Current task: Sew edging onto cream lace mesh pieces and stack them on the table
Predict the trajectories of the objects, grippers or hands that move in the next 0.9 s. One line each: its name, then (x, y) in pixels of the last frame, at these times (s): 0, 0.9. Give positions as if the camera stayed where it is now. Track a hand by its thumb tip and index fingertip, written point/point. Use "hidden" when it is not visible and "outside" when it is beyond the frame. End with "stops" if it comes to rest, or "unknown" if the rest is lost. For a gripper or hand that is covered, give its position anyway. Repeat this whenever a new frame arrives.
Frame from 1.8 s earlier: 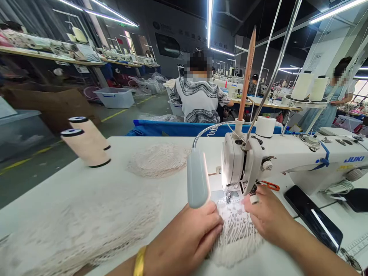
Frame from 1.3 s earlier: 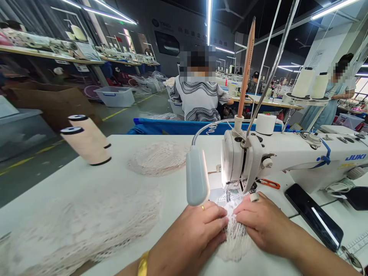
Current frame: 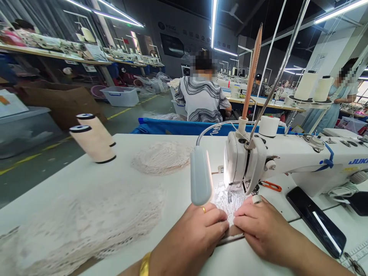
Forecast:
cream lace mesh piece: (229, 204) (225, 189)
left hand: (215, 227)/(226, 241) (220, 213)/(229, 205)
right hand: (245, 227)/(235, 233) (247, 212)/(232, 203)

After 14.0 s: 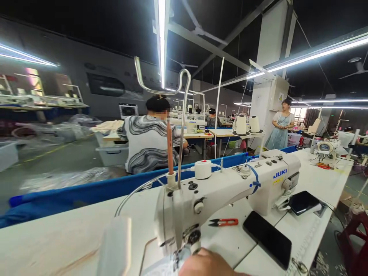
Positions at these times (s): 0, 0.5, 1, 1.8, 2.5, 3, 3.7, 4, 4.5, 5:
cream lace mesh piece: hidden hidden (169, 271) outside (166, 275) outside (163, 268) (164, 262) outside outside

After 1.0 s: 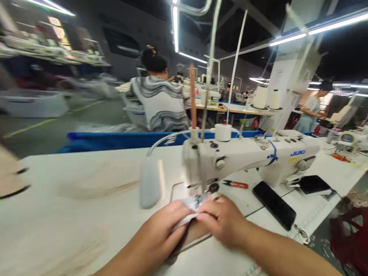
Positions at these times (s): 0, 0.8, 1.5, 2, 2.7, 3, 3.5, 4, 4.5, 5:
cream lace mesh piece: (187, 211) (184, 225) (185, 213) (185, 214) (183, 207) (183, 203) (180, 236) (208, 222) (200, 223) (199, 222)
right hand: (193, 220)/(193, 227) (201, 237)/(197, 246) (210, 227)/(203, 238) (211, 230)/(202, 237) (211, 223)/(202, 231) (210, 223)/(199, 230) (198, 232)/(199, 235) (221, 211)/(215, 218) (210, 230)/(202, 237) (212, 223)/(209, 233)

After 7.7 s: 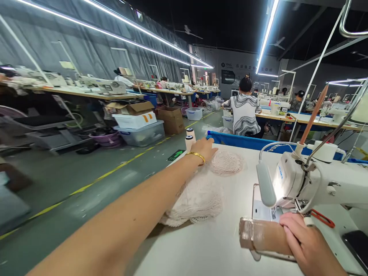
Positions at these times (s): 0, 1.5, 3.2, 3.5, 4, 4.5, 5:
cream lace mesh piece: (194, 198) (253, 264) (273, 263) (273, 261) (273, 260) (276, 268) (278, 264)
left hand: (225, 154)/(223, 148) (253, 244)/(257, 247) unknown
right hand: (288, 227)/(278, 231) (288, 226)/(280, 231) (278, 233)/(279, 243) (278, 233)/(280, 242) (277, 235)/(279, 240) (278, 230)/(280, 237) (281, 232)/(276, 234)

